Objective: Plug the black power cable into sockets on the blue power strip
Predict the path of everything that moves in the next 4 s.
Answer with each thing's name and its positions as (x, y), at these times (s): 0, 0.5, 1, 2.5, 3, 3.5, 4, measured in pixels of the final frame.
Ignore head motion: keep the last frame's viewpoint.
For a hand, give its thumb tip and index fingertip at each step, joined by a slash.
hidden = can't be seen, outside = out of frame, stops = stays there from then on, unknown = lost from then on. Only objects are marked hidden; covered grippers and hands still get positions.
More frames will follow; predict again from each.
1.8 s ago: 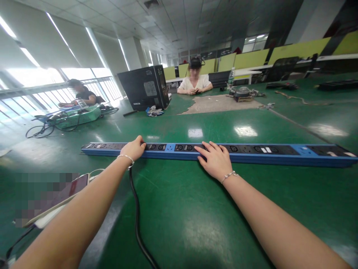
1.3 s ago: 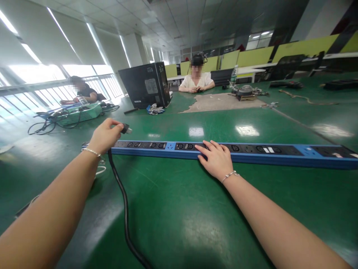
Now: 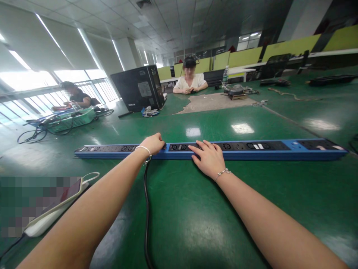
black power cable with plug: (148, 205) (148, 205) (151, 204) (189, 208) (217, 211) (217, 214) (218, 214)
left hand: (163, 144)/(162, 144) (165, 144)/(164, 143) (166, 144)/(164, 146) (167, 153)/(163, 144) stops

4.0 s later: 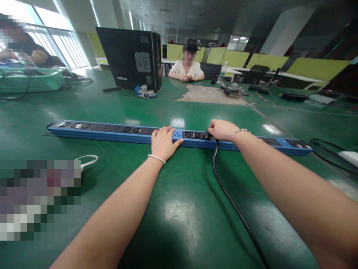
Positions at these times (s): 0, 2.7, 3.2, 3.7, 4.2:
black power cable with plug: (228, 196) (210, 184) (216, 188) (216, 190) (215, 185)

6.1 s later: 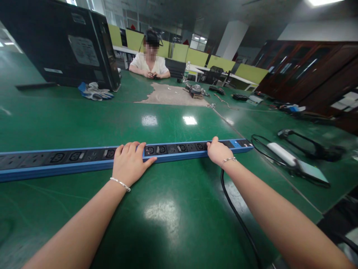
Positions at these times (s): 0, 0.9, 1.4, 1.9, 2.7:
black power cable with plug: (231, 204) (246, 200) (259, 204) (258, 202) (259, 207)
left hand: (155, 157)/(145, 144) (165, 155)/(157, 143) stops
right hand: (209, 143)/(213, 143) (232, 124)/(235, 126) (235, 139)/(237, 142) (229, 140)/(234, 142) (230, 141)/(234, 143)

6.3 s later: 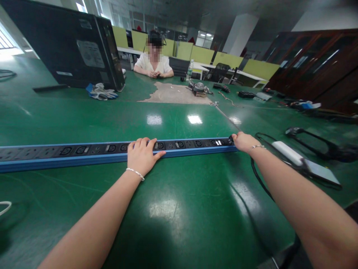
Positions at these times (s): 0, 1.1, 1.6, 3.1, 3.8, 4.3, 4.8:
black power cable with plug: (264, 188) (262, 188) (260, 187) (239, 179) (233, 177) stops
right hand: (232, 135)/(236, 140) (229, 138)/(234, 142) (230, 138)/(234, 142) (212, 136)/(215, 143) (209, 137)/(214, 143) (206, 139)/(212, 143) (206, 140)/(211, 143)

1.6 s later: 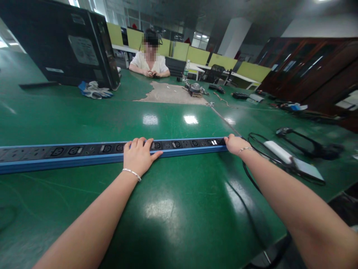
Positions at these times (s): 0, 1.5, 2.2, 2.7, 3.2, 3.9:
black power cable with plug: (254, 184) (235, 177) (229, 176) (227, 177) (227, 178) (216, 189)
right hand: (225, 137)/(230, 141) (208, 135)/(211, 142) (206, 137)/(210, 142) (203, 138)/(208, 142) (203, 139)/(207, 143) (183, 133)/(188, 143)

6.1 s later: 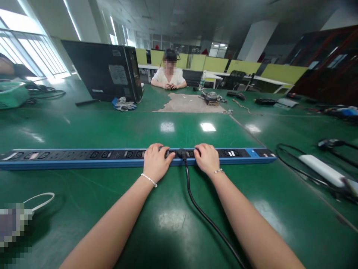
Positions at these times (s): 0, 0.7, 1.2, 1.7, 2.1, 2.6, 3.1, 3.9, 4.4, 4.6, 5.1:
black power cable with plug: (197, 208) (192, 203) (207, 210) (139, 229) (140, 223) (144, 221) (147, 224) (145, 219) (112, 226) stops
left hand: (173, 154)/(169, 149) (186, 149)/(185, 148) (190, 142)/(187, 137) (145, 147)/(143, 148) (149, 149)/(146, 150) (152, 151)/(149, 150) (154, 152)/(149, 150) (134, 128)/(127, 129) (110, 149)/(107, 150) (115, 149)/(110, 149) (118, 150)/(113, 150)

